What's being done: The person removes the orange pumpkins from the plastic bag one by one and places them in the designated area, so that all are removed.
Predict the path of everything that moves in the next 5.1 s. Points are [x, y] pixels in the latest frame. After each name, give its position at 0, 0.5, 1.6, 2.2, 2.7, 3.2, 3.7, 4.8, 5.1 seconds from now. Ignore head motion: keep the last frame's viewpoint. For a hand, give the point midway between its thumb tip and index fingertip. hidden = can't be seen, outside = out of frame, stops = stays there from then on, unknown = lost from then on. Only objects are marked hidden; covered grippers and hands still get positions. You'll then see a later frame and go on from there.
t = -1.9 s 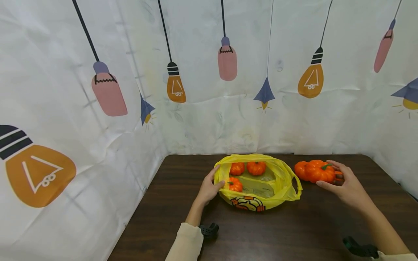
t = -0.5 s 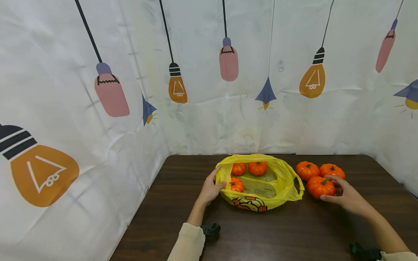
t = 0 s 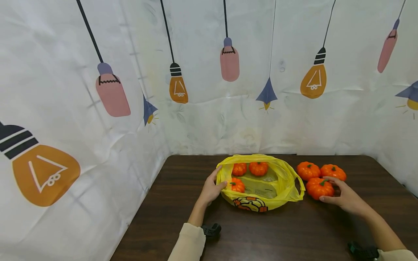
small orange pumpkin: [236, 186] [236, 186] [236, 186] [236, 186] [236, 186] [236, 186] [237, 186] [252, 181] [260, 181]
right hand: [318, 189] [318, 188] [325, 170] [279, 168] [248, 176] [236, 184] [232, 187] [249, 180] [257, 181]

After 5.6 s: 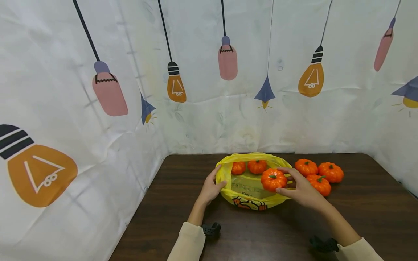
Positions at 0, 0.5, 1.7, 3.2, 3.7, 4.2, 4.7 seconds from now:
small orange pumpkin: [274, 181] [291, 178] [338, 179] [349, 191] [346, 191] stops
right hand: [272, 180] [291, 178] [340, 177] [354, 189] [349, 189] [350, 189] [342, 169]

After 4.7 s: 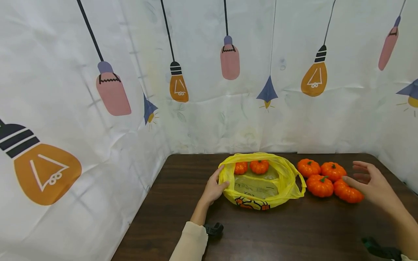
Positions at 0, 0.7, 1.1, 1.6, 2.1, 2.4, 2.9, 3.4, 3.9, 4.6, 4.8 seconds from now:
right hand: [346, 169] [282, 171] [265, 174] [255, 174] [255, 168] [254, 167] [255, 165] [254, 164] [254, 165] [254, 170] [254, 169]

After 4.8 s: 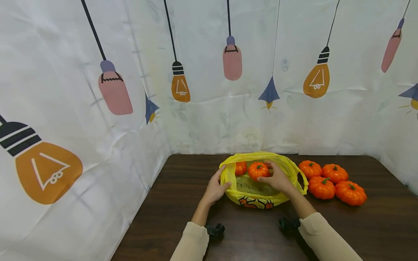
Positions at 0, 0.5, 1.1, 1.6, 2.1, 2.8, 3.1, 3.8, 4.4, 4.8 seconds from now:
small orange pumpkin: [259, 171] [263, 173] [273, 176] [287, 179] [304, 183] [320, 192] [321, 196] [322, 204] [325, 209] [325, 209]
right hand: [255, 170] [258, 172] [270, 175] [285, 178] [304, 183] [320, 193] [321, 197] [322, 205] [325, 209] [327, 210]

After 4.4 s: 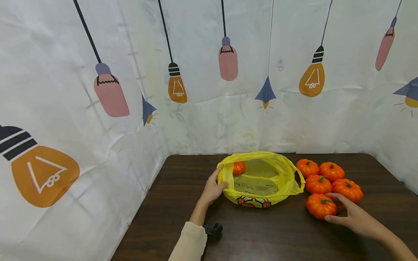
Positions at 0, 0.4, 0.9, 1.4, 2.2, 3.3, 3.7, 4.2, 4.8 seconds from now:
right hand: [322, 207] [324, 208] [323, 207] [310, 178] [245, 171] [233, 169] [235, 168] [238, 169] [241, 175]

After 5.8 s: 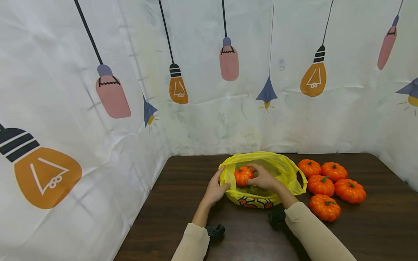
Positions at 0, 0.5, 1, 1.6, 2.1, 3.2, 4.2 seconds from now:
small orange pumpkin: [244, 176] [251, 176] [255, 174] [261, 174] [269, 177] [299, 184] [327, 188]
right hand: [240, 175] [248, 175] [253, 174] [259, 174] [267, 176] [300, 184] [331, 189]

